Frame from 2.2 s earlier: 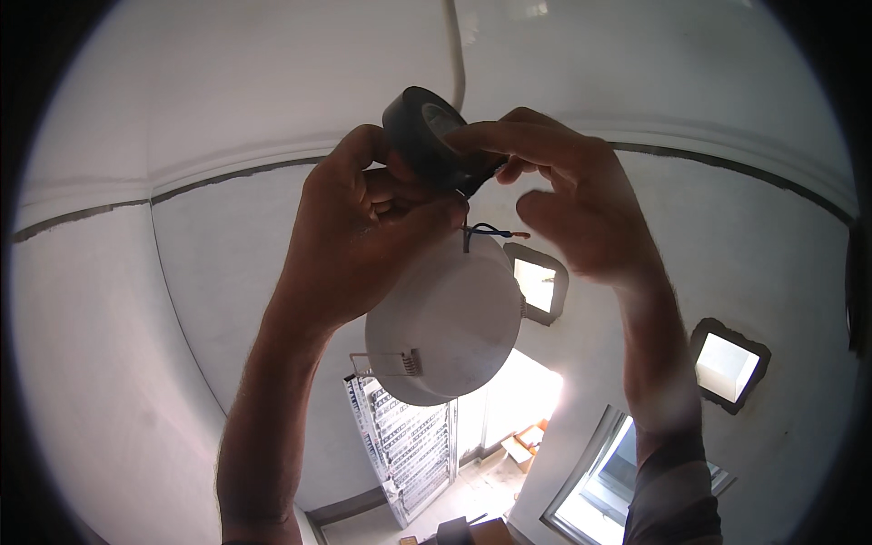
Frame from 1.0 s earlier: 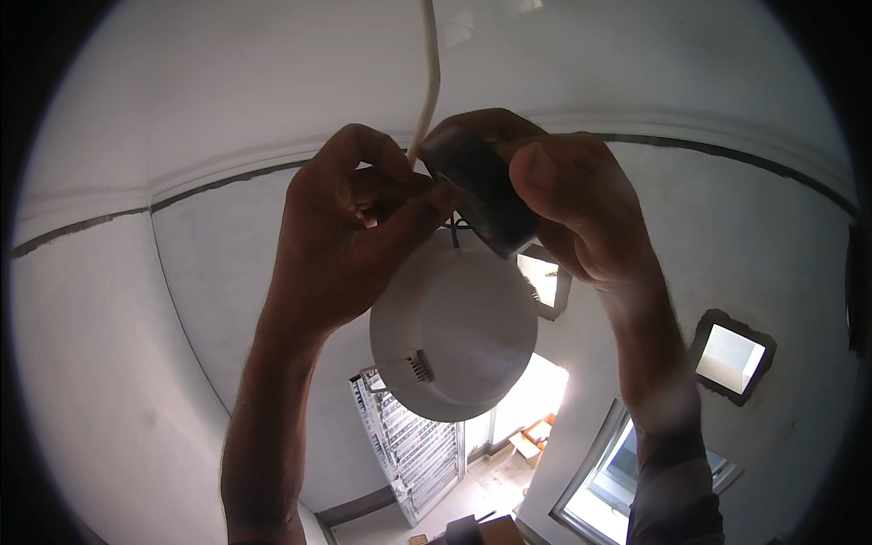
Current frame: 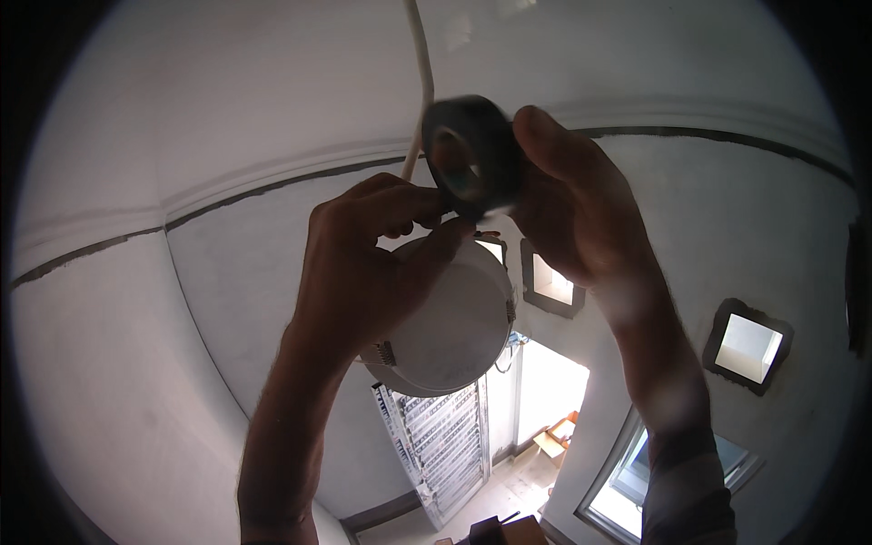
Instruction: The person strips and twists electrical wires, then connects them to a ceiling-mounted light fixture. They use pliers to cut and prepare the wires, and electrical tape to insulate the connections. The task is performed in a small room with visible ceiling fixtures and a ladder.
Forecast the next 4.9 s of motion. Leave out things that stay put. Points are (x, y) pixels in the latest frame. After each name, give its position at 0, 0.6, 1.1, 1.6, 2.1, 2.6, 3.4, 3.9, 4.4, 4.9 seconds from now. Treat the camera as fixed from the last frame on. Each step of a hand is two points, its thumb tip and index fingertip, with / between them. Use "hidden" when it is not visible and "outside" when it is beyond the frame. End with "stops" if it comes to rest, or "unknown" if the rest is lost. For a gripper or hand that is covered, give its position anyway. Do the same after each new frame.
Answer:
black electrical tape roll: (470, 154) (465, 153) (473, 200) (441, 201) (455, 187) (428, 314) (576, 286) (536, 252) (516, 204) (558, 212)
round white downlight fixture: (436, 316) (419, 303) (421, 297) (418, 296) (406, 297) (421, 257) (457, 301) (442, 329) (451, 309) (467, 305)
white electrical cable with spliced wires: (425, 82) (418, 82) (412, 86) (403, 86) (392, 71) (389, 65) (423, 69) (422, 61) (415, 66) (416, 52)
left hand: (445, 221)/(449, 206) (435, 203)/(443, 194) (417, 201)/(424, 196) (406, 194)/(416, 184) (395, 180)/(394, 175) (400, 180)/(399, 180) (430, 170)/(426, 180) (456, 223)/(435, 211) (448, 230)/(443, 227) (446, 227)/(438, 215)
right hand: (495, 193)/(467, 159) (498, 196)/(459, 144) (469, 201)/(436, 167) (452, 221)/(434, 191) (444, 221)/(438, 166) (384, 318)/(419, 284) (572, 307)/(558, 267) (501, 259)/(489, 231) (481, 206)/(482, 201) (522, 206)/(545, 223)

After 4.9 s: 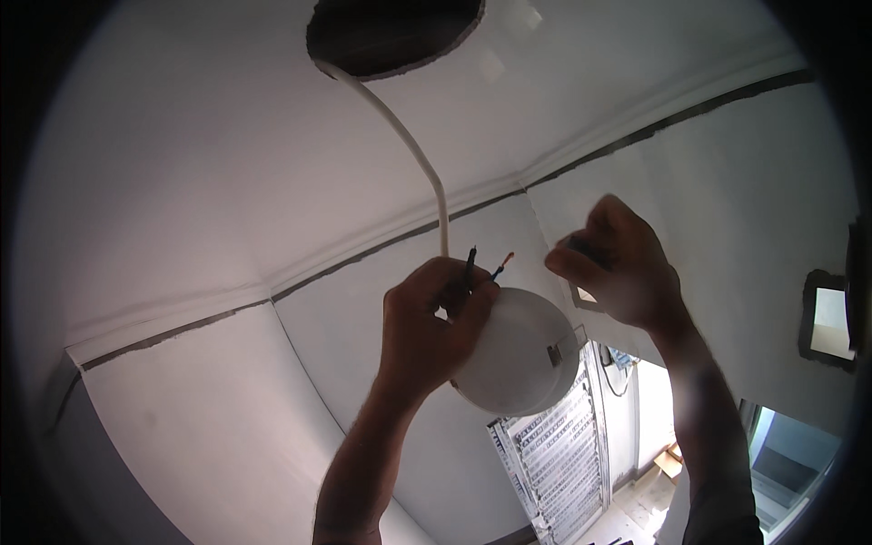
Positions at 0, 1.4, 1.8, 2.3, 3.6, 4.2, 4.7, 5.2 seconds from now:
black electrical tape roll: (586, 249) (584, 350) (581, 338) (601, 280) (520, 283) (485, 246) (531, 280) (516, 267)
round white downlight fixture: (515, 352) (537, 409) (537, 409) (525, 384) (501, 381) (505, 373) (497, 351) (504, 370)
left hand: (485, 289)/(478, 279) (529, 385)/(529, 356) (514, 354)/(512, 352) (485, 306)/(454, 262) (480, 303)/(479, 292) (477, 302)/(476, 300) (477, 293)/(474, 288) (478, 292)/(470, 289)
right hand: (548, 254)/(580, 261) (553, 426)/(585, 366) (556, 406)/(579, 361) (583, 343)/(601, 309) (528, 325)/(518, 299) (519, 279)/(488, 242) (527, 270)/(509, 270) (530, 290)/(512, 265)

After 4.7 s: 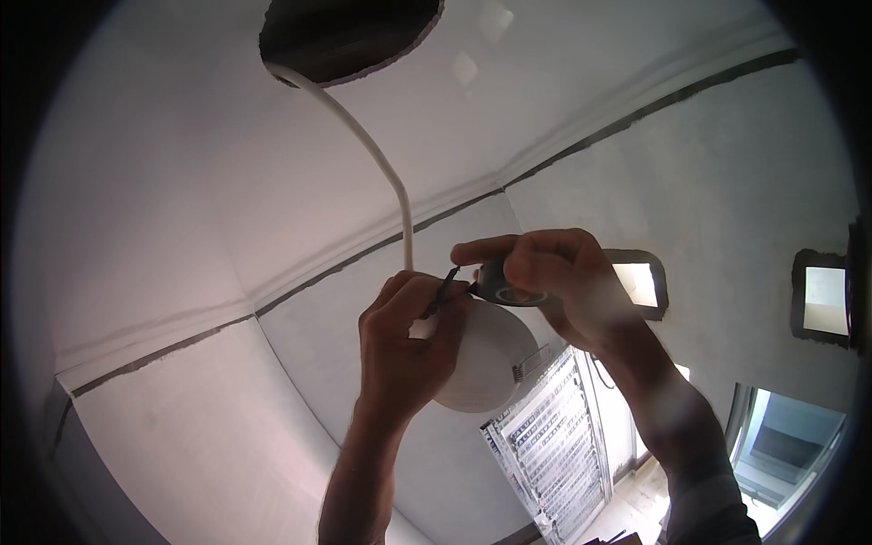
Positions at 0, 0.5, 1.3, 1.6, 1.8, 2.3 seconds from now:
black electrical tape roll: (510, 282) (494, 269) (481, 277) (454, 273) (487, 284) (490, 283)
round white downlight fixture: (480, 357) (489, 376) (469, 352) (469, 365) stops
white electrical cable with spliced wires: (377, 155) (376, 155) (363, 147) (356, 148) (364, 149) (363, 152)
right hand: (504, 272)/(486, 273) (510, 292)/(490, 267) (493, 283)/(465, 267) (471, 295)/(466, 267) (491, 274)/(468, 261) (491, 275)/(486, 290)

